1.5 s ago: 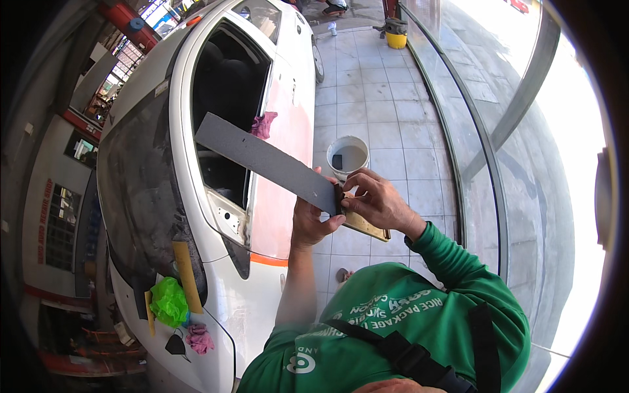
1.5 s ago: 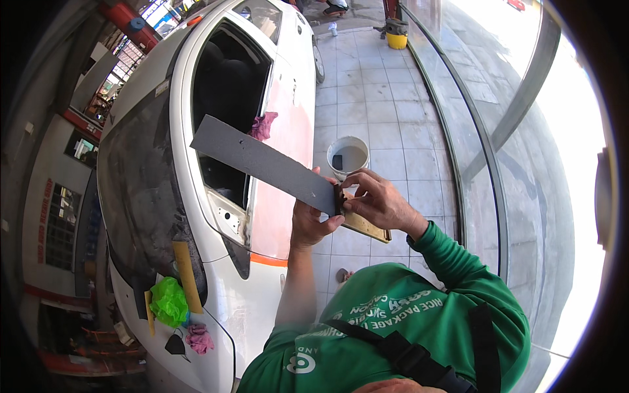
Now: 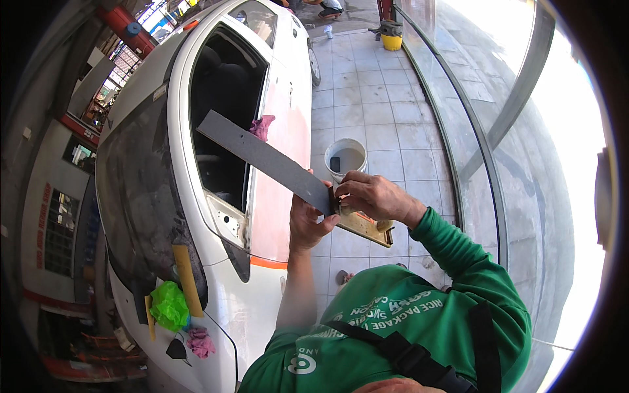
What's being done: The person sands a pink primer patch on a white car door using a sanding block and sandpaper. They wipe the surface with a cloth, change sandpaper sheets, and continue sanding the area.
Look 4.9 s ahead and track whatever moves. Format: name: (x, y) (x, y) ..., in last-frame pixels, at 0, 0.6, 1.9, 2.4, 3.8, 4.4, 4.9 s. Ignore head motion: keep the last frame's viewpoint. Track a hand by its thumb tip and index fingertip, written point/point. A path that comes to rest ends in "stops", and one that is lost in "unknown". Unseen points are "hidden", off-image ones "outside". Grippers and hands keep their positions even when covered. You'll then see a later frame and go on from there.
cream sanding block with handle: (362, 222) (353, 218) (334, 203) (349, 214) (362, 226) (363, 228) (341, 216)
gray sandpaper strip with tan backing: (265, 159) (268, 156) (269, 195) (297, 172) (285, 168) (276, 160) (283, 141)
left hand: (336, 218)/(307, 171) (336, 214)/(308, 173) (347, 220)/(319, 184) (351, 223)/(323, 186) (343, 223)/(319, 187) (338, 225)/(314, 183) (334, 212)/(304, 173)
right hand: (347, 205)/(340, 195) (337, 200)/(341, 195) (338, 205)/(345, 202) (346, 211)/(345, 203) (346, 214)/(339, 204) (342, 217)/(335, 207) (332, 208)/(327, 184)

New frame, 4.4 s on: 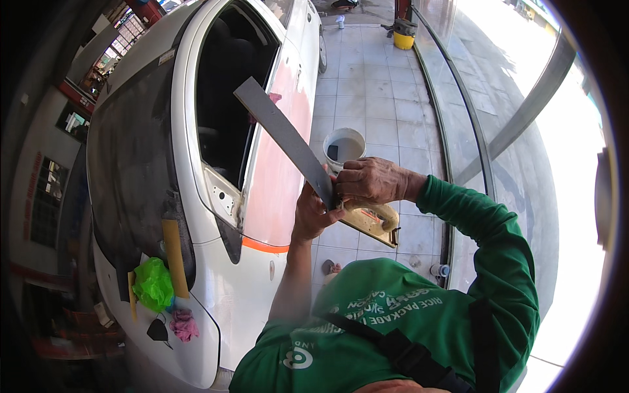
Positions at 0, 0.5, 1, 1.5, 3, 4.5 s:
cream sanding block with handle: (370, 218) (349, 203) (341, 183) (346, 182) (336, 187) (348, 192)
gray sandpaper strip with tan backing: (287, 138) (297, 119) (275, 152) (302, 163) (309, 152) (355, 138)
left hand: (343, 213)/(323, 167) (343, 199)/(315, 154) (307, 162)/(304, 158) (318, 173)/(327, 173) (331, 193)/(339, 193) (332, 188)/(331, 191)
right hand: (349, 204)/(343, 193) (340, 194)/(336, 169) (347, 182)/(344, 157) (350, 185)/(348, 157) (346, 180)/(354, 164) (356, 163)/(360, 161)

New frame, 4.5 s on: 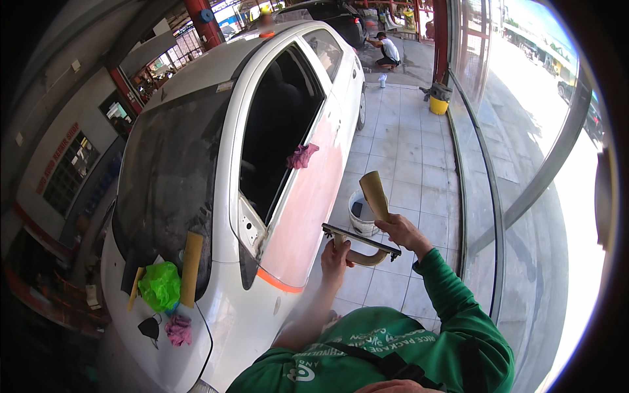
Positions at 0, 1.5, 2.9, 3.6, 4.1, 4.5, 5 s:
cream sanding block with handle: (362, 246) (359, 240) (367, 245) (405, 245) (414, 207) (400, 193) (417, 173)
gray sandpaper strip with tan backing: (375, 198) (345, 196) (352, 199) (390, 202) (399, 178) (385, 174) (403, 158)
left hand: (348, 241)/(346, 243) (336, 219)/(345, 214) (345, 220)/(351, 214) (388, 225)/(392, 218) (391, 195)/(398, 190) (386, 178)/(387, 178) (404, 159)/(401, 155)
right hand: (373, 221)/(377, 220) (382, 264)/(379, 244) (526, 313)/(524, 305) (495, 271)/(483, 239) (414, 229)/(423, 185) (412, 214)/(405, 175) (425, 192)/(416, 156)

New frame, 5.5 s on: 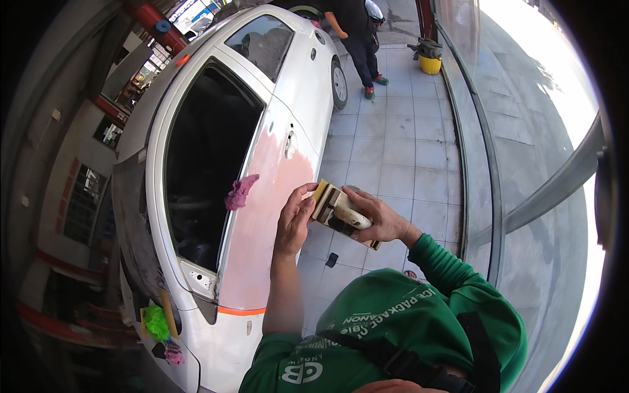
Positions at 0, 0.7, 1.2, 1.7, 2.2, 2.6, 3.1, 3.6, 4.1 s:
cream sanding block with handle: (344, 214) (340, 219) (340, 221) (333, 225) (333, 228) (332, 227) (333, 226) (330, 232) (343, 234)
gray sandpaper strip with tan backing: (319, 191) (309, 203) (316, 208) (309, 208) (306, 212) (308, 211) (312, 208) (318, 216) (333, 228)
left hand: (310, 196)/(316, 185) (311, 205)/(314, 191) (316, 209)/(319, 203) (308, 209)/(318, 210) (305, 209)/(317, 216) (308, 212)/(316, 215) (313, 210)/(316, 210) (317, 218)/(317, 214) (336, 232)/(334, 225)
right hand: (360, 236)/(346, 185) (359, 237)/(337, 191) (360, 237)/(338, 194) (355, 239)/(330, 199) (354, 245)/(330, 205) (352, 243)/(333, 204) (348, 238)/(331, 200) (328, 226)/(335, 225) (341, 234)/(337, 244)

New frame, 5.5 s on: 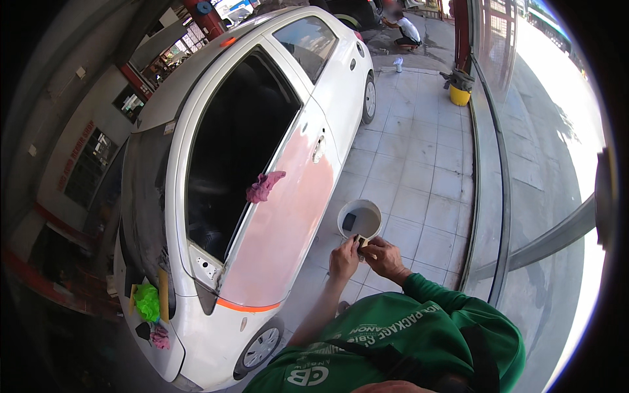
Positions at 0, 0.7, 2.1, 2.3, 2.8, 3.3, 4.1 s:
right hand: (366, 255)/(364, 251) (360, 258)/(362, 251) (364, 255)/(366, 248) (361, 256)/(365, 249) (361, 254)/(366, 250) (360, 261)/(369, 237) (353, 259)/(358, 228)

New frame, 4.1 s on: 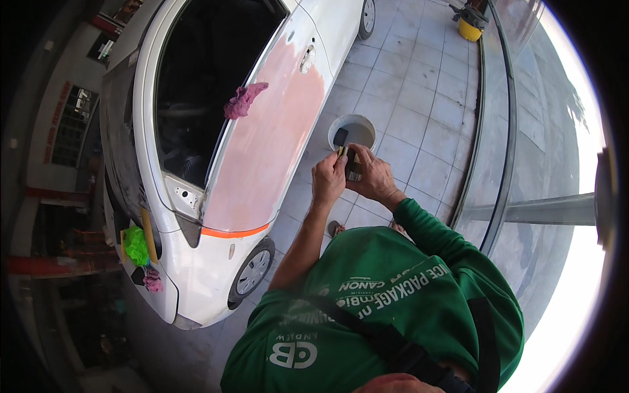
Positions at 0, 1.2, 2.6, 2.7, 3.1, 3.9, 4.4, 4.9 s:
cream sanding block with handle: (352, 165) (369, 177) (381, 192) (379, 190) (376, 195) (382, 185) (388, 191) (388, 187)
gray sandpaper strip with tan backing: (342, 151) (347, 151) (349, 178) (348, 179) (347, 193) (351, 178) (367, 188) (364, 178)
left hand: (344, 155)/(343, 154) (341, 168)/(345, 161) (338, 193)/(351, 190) (336, 194)/(348, 190) (337, 194)/(349, 189) (351, 196)/(358, 178) (364, 200)/(368, 176) (360, 184)/(367, 163)
right hand: (343, 180)/(351, 145) (358, 193)/(339, 146) (362, 218)/(338, 167) (360, 216)/(336, 163) (363, 208)/(332, 164) (373, 211)/(341, 158) (384, 209)/(350, 163) (377, 205)/(350, 149)

